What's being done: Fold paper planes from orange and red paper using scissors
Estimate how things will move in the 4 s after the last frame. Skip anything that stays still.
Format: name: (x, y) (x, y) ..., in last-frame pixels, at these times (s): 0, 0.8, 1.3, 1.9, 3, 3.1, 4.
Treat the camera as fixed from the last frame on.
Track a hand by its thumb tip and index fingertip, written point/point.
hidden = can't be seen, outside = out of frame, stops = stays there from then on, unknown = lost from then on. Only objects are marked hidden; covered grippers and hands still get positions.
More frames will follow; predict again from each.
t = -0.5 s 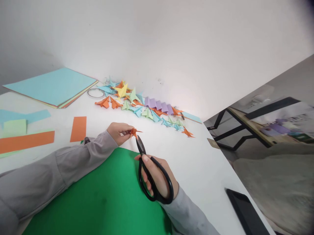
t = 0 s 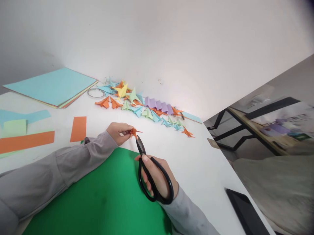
left hand: (132, 133)/(136, 134) (132, 133)/(136, 134) (132, 133)/(135, 134) (132, 132)/(135, 133) (131, 130)/(134, 128) (132, 130)/(134, 128) (133, 133)/(135, 134)
right hand: (142, 153)/(134, 161) (142, 153)/(134, 161) (141, 153)/(134, 161) (141, 153)/(134, 161) (169, 152)/(140, 155) (165, 155)/(141, 155) (149, 149)/(132, 155)

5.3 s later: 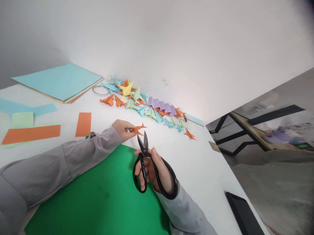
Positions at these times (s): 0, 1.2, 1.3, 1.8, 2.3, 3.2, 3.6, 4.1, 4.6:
black scissors: (151, 165) (151, 165) (151, 165) (152, 164) (156, 165) (159, 166) stops
left hand: (137, 132)/(136, 134) (138, 130)/(140, 130) stops
right hand: (151, 146)/(134, 152) (147, 148)/(134, 153) (145, 150)/(133, 154) (143, 150)/(134, 156) (147, 149)/(136, 154) (152, 150)/(136, 154) (149, 150)/(136, 156) (150, 151)/(137, 159) (150, 151)/(137, 159)

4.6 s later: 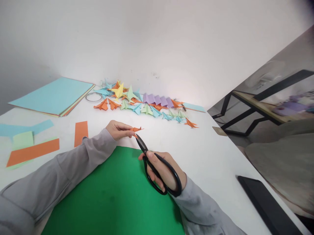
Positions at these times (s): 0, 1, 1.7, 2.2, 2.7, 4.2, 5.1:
black scissors: (155, 165) (160, 160) (170, 137) (175, 136) (181, 141) stops
small orange paper plane: (136, 130) (130, 123) (132, 127) (132, 128) (137, 134) (137, 135) (133, 136)
left hand: (136, 133)/(136, 132) (132, 125)/(131, 125) (134, 126)/(135, 126) (134, 126)/(135, 127) (139, 132)/(139, 132) (143, 139)/(141, 135) (138, 139)/(139, 140)
right hand: (145, 150)/(137, 159) (149, 147)/(145, 153) (170, 138)/(171, 135) (177, 136)/(174, 137) (142, 135)/(140, 136) (142, 135)/(140, 134) (140, 138)/(139, 139)

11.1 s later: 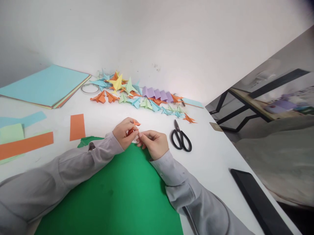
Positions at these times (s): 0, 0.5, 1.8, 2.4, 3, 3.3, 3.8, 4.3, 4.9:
left hand: (137, 131)/(137, 136) (137, 133)/(140, 133) (142, 135)/(137, 119) (144, 136)/(138, 124) (142, 133)/(137, 124) (141, 133)/(137, 122) (142, 133)/(139, 124) stops
right hand: (137, 132)/(137, 138) (138, 132)/(138, 136) (142, 130)/(143, 134) (144, 132)/(142, 134) (144, 136)/(136, 132) (143, 136)/(136, 130) (144, 129)/(141, 134) (142, 132)/(142, 137) (143, 131)/(143, 135)

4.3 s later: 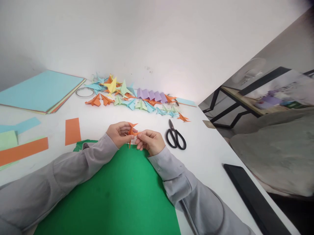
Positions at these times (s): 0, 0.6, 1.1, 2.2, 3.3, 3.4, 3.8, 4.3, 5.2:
small orange paper plane: (132, 132) (132, 131) (132, 131) (136, 132) (145, 147) (145, 147) (142, 151) (145, 150) (142, 145)
left hand: (137, 137)/(135, 126) (137, 136)/(135, 126) (136, 136)/(133, 126) (132, 128)/(133, 126) (140, 146)/(138, 143) (140, 147)/(137, 145) (139, 153)/(135, 142) (141, 147)/(137, 142) (141, 145)/(136, 142)
right hand: (136, 133)/(137, 138) (137, 132)/(138, 136) (138, 133)/(141, 136) (144, 132)/(143, 130) (146, 136)/(145, 136) (146, 137)/(145, 136) (143, 141)/(141, 140) (140, 140)/(139, 138) (141, 135)/(141, 133)

